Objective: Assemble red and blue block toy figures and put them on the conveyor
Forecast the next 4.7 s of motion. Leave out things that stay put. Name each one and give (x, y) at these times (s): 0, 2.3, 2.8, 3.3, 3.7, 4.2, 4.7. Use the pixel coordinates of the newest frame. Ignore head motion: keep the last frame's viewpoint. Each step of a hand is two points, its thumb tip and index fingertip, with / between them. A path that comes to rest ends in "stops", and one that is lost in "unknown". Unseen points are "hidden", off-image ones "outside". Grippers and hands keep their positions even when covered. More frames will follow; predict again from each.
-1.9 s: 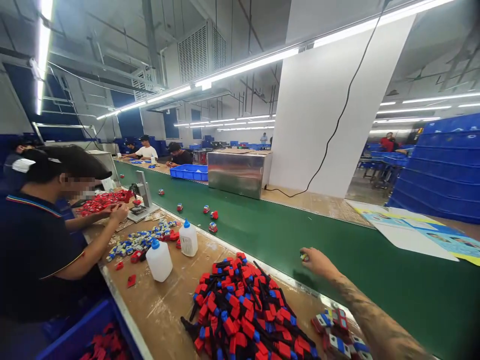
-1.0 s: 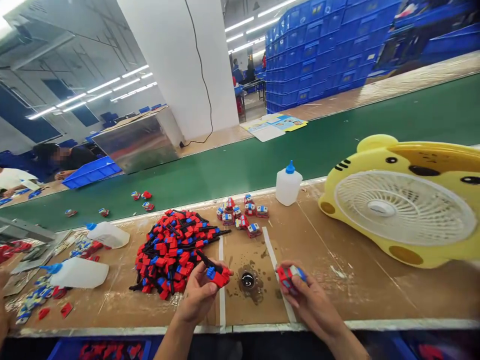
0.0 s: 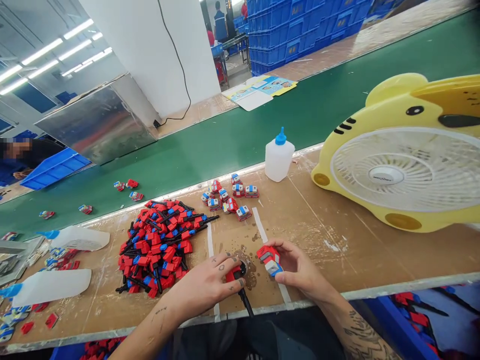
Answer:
red and white toy torso: (270, 261) (236, 157) stops
red and blue toy arm with black gun: (236, 277) (230, 154) stops
red and white toy torso: (137, 196) (137, 196) (214, 184) (278, 244) (275, 252) (272, 253) (268, 260)
red and blue toy arm with black gun: hidden hidden hidden (191, 213) (212, 251) (233, 275) (237, 275)
left hand: (231, 282)/(250, 284) (178, 205)/(176, 203) (180, 203)/(179, 199) (187, 213)/(194, 205) (211, 260)/(216, 243) (223, 277)/(243, 274) (233, 276)/(248, 268)
right hand: (277, 278)/(267, 247) (147, 180)/(149, 177) (170, 195)/(163, 185) (277, 244)/(265, 228) (276, 260)/(270, 238) (275, 261)/(267, 237) (269, 272)/(264, 241)

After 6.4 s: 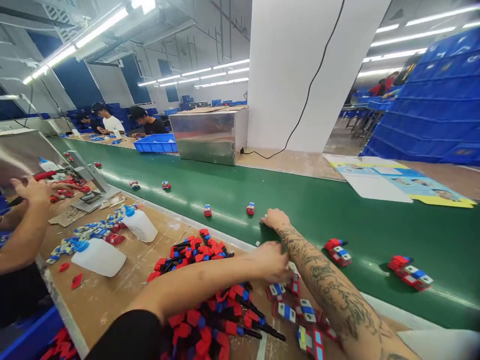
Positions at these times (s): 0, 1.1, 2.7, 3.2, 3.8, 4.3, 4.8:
red and white toy torso: (265, 219) outside outside outside outside stops
red and blue toy arm with black gun: hidden outside outside outside (469, 308) stops
red and white toy torso: (251, 209) (251, 209) (251, 209) (251, 209) (307, 214) outside outside
left hand: (281, 268)/(276, 256) outside outside unknown

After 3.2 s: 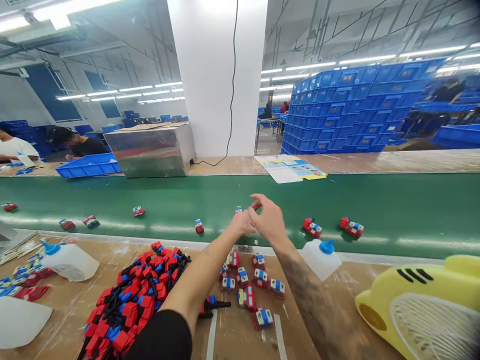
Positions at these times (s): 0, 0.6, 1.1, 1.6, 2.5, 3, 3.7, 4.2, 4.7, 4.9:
red and white toy torso: (289, 300) (301, 235) stops
red and blue toy arm with black gun: (297, 282) (340, 229) stops
red and white toy torso: (239, 210) (239, 203) (258, 341) outside outside (254, 340) (234, 221) (258, 237) stops
red and blue toy arm with black gun: hidden hidden (187, 306) outside outside (248, 327) (236, 211) (257, 233) stops
red and white toy torso: (199, 226) (199, 226) (199, 226) (199, 226) (199, 226) (199, 226) (251, 222) outside outside outside
red and blue toy arm with black gun: hidden hidden hidden hidden hidden hidden hidden hidden (207, 296) (196, 306)
right hand: (251, 209)/(249, 198) (234, 205)/(237, 202) outside/(255, 314) outside outside (254, 344)/(248, 311) (244, 224)/(245, 223) outside/(288, 317) outside outside

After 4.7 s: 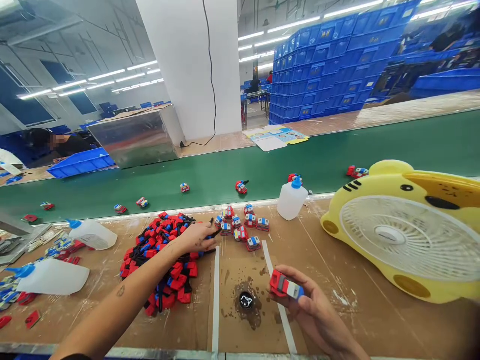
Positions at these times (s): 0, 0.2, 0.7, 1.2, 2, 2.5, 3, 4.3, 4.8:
red and white toy torso: (287, 287) (295, 291) (285, 283) (283, 288) (245, 248) hidden hidden (283, 182) (283, 182)
red and blue toy arm with black gun: (210, 236) (205, 239) (247, 287) (260, 296) (234, 231) hidden hidden (280, 177) (280, 177)
red and white toy torso: (185, 187) (185, 187) (185, 187) (185, 187) (185, 187) (185, 187) (208, 174) (298, 285) (289, 274)
left hand: (217, 241)/(214, 238) (205, 231)/(214, 235) (234, 305)/(253, 303) (248, 314)/(263, 317) unknown
right hand: (306, 303)/(281, 270) (307, 299)/(288, 274) (293, 292)/(280, 270) (284, 307)/(278, 273) (248, 257)/(241, 237) (223, 176)/(222, 169) (208, 179)/(210, 177) (300, 311)/(292, 271) (291, 296)/(289, 265)

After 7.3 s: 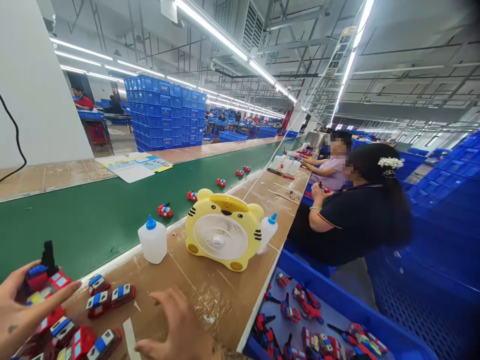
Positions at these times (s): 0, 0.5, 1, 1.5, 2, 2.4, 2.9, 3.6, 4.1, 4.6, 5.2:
red and white toy torso: hidden (106, 234) (185, 205) stops
red and blue toy arm with black gun: hidden (107, 225) (183, 202) stops
red and white toy torso: (47, 283) (47, 283) (47, 283) (47, 283) outside outside stops
right hand: outside/(145, 299) (159, 331)/(166, 321) (149, 306)/(150, 307) (15, 296)/(25, 277) outside outside outside/(98, 349) (165, 351)/(150, 354) outside/(148, 359) outside outside

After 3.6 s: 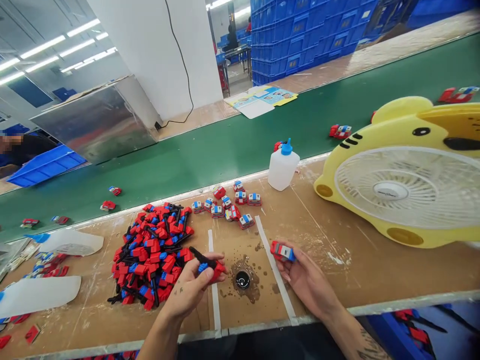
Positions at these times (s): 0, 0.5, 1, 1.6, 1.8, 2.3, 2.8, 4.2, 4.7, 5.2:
red and white toy torso: (282, 251) (281, 251) (284, 250) (250, 260) (243, 247) (233, 149) (230, 158) (221, 169) stops
red and blue toy arm with black gun: (211, 268) (234, 284) (250, 283) (228, 254) (225, 239) (223, 145) (230, 152) (219, 163) stops
red and white toy torso: hidden hidden hidden (233, 213) (233, 213) (233, 213) (233, 213) (266, 253) (264, 258) (274, 257)
red and blue toy arm with black gun: hidden hidden hidden hidden hidden hidden hidden (209, 242) (205, 240) (241, 291)
left hand: (213, 272)/(219, 257) (233, 293)/(245, 275) (246, 295)/(253, 294) (236, 275)/(234, 255) (235, 260)/(233, 243) (228, 169)/(217, 162) (226, 169)/(221, 164) (205, 250)/(212, 249) (201, 245)/(202, 243) (242, 297)/(244, 297)
right hand: (294, 247)/(279, 241) (283, 259)/(277, 243) (281, 262)/(276, 243) (251, 285)/(248, 256) (246, 271)/(243, 244) (245, 210)/(250, 182) (259, 214)/(253, 191) (276, 266)/(260, 235) (267, 274)/(257, 243) (280, 267)/(273, 244)

